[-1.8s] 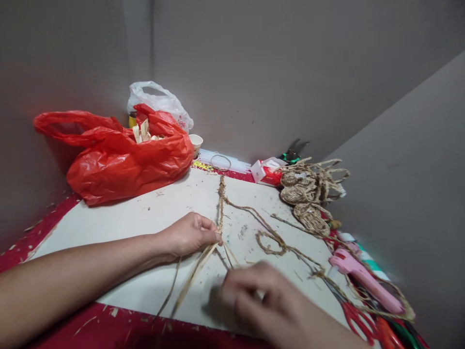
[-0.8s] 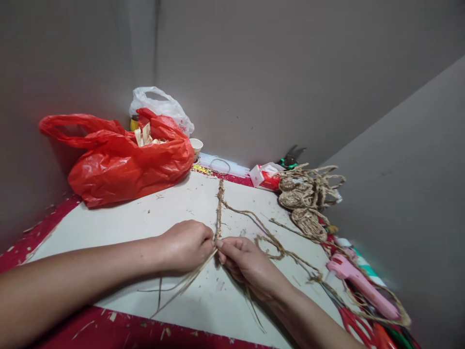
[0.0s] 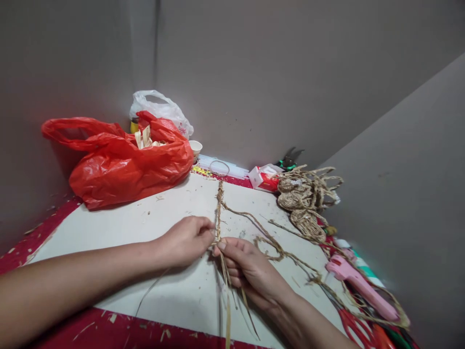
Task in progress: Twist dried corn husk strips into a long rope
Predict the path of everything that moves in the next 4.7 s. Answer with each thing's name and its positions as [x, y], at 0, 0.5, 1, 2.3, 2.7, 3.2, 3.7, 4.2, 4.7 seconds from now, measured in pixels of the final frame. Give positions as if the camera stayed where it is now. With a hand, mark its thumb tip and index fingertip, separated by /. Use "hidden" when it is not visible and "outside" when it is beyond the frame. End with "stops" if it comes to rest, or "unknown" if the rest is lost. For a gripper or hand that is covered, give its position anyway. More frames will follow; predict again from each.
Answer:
left hand: [218, 237]/[217, 249] [214, 245]/[212, 258] [214, 247]/[208, 257] [219, 249]/[214, 258] [209, 259]/[204, 264] [225, 263]/[215, 268] [218, 244]/[213, 261] [216, 249]/[211, 261] [222, 254]/[217, 264]
right hand: [217, 241]/[221, 257] [214, 249]/[218, 264] [218, 254]/[223, 273] [217, 241]/[231, 261] [214, 244]/[224, 264] [218, 242]/[221, 258] [213, 248]/[215, 263] [220, 252]/[230, 271] [209, 277]/[223, 299]

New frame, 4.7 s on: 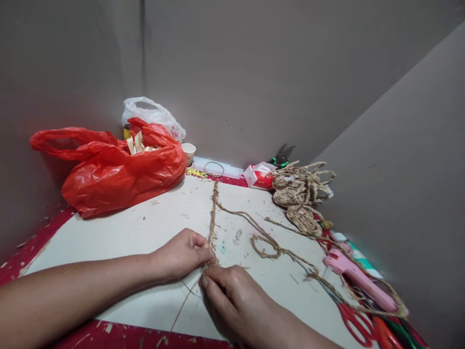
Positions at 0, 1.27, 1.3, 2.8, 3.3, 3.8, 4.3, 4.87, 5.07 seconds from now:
braided corn husk rope: [212, 221] [211, 220] [211, 220] [214, 218] [214, 220] [211, 226] [205, 227] [207, 206] [213, 203]
left hand: [217, 256]/[212, 267] [206, 255]/[203, 269] [205, 256]/[202, 269] [219, 249]/[208, 260] [213, 250]/[206, 258] [211, 257]/[198, 262] [207, 248]/[198, 256] [196, 229]/[192, 239] [195, 221]/[193, 232]
right hand: [205, 280]/[220, 303] [209, 251]/[216, 269] [208, 252]/[215, 270] [208, 255]/[214, 267] [212, 252]/[220, 267] [204, 268]/[204, 286] [180, 285]/[187, 294] [213, 179]/[217, 180] [223, 166]/[227, 171]

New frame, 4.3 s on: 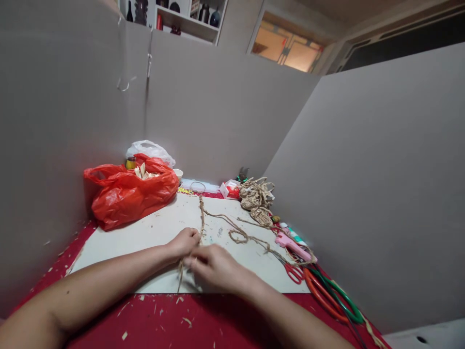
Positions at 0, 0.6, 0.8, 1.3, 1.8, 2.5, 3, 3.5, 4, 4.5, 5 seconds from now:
braided corn husk rope: [202, 221] [200, 213] [204, 209] [209, 210] [212, 208] [207, 216] [208, 220] [205, 228] [207, 218] [209, 204] [216, 203]
left hand: [204, 237]/[199, 244] [195, 227]/[194, 234] [194, 221]/[193, 229] [205, 209]/[204, 217] unknown
right hand: [192, 254]/[196, 263] [201, 194]/[205, 195] [208, 184]/[210, 187] [209, 211]/[203, 217] [209, 215]/[206, 217] [204, 219]/[205, 226] [207, 217]/[206, 225] [208, 217]/[205, 220] [212, 211]/[210, 219] [237, 199]/[232, 204] [239, 200]/[244, 202]

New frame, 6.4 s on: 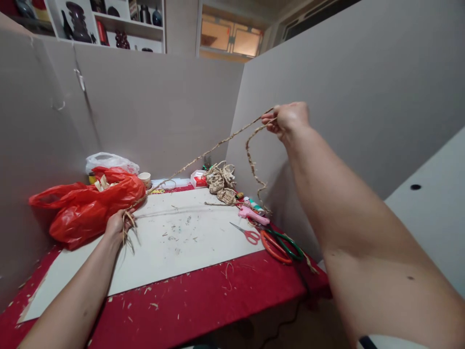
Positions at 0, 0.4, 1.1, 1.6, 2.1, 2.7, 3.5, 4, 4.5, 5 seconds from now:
braided corn husk rope: [203, 155] [179, 204] [157, 201] [161, 197] [171, 194] [162, 199] [163, 197] [165, 199] [169, 208] [171, 206]
left hand: [127, 213]/[129, 211] [133, 212]/[137, 212] [153, 208]/[159, 214] [158, 199]/[161, 203] [165, 206]/[169, 209] [159, 206]/[163, 207] [161, 208]/[165, 210] [164, 208]/[167, 212] [166, 214]/[169, 215] [167, 214]/[172, 215]
right hand: [272, 110]/[266, 112] [224, 181]/[223, 180] [162, 201]/[163, 202] [167, 195]/[167, 195] [168, 200]/[169, 200] [166, 202]/[164, 201] [163, 201]/[161, 198] [164, 202]/[165, 203] [167, 207]/[172, 209] [169, 202]/[175, 205]

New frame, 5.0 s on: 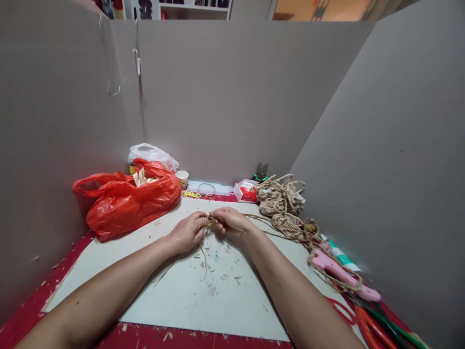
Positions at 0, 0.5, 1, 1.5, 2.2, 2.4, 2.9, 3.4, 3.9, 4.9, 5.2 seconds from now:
braided corn husk rope: [209, 220] [210, 215] [208, 213] [210, 211] [221, 213] [218, 214] [216, 217] [208, 206] [208, 206] [211, 206] [212, 205]
left hand: [204, 229]/[209, 231] [204, 227]/[208, 231] [203, 220]/[204, 226] [207, 218]/[204, 223] [217, 229]/[220, 233] [213, 226]/[216, 232] [214, 229]/[215, 239] [206, 216]/[210, 218] [205, 214]/[208, 216] [213, 214]/[210, 219] [215, 215]/[210, 219]
right hand: [208, 214]/[215, 220] [210, 206]/[215, 215] [211, 203]/[211, 210] [211, 200]/[210, 206] [222, 196]/[223, 206] [219, 198]/[222, 207] [217, 203]/[221, 210] unknown

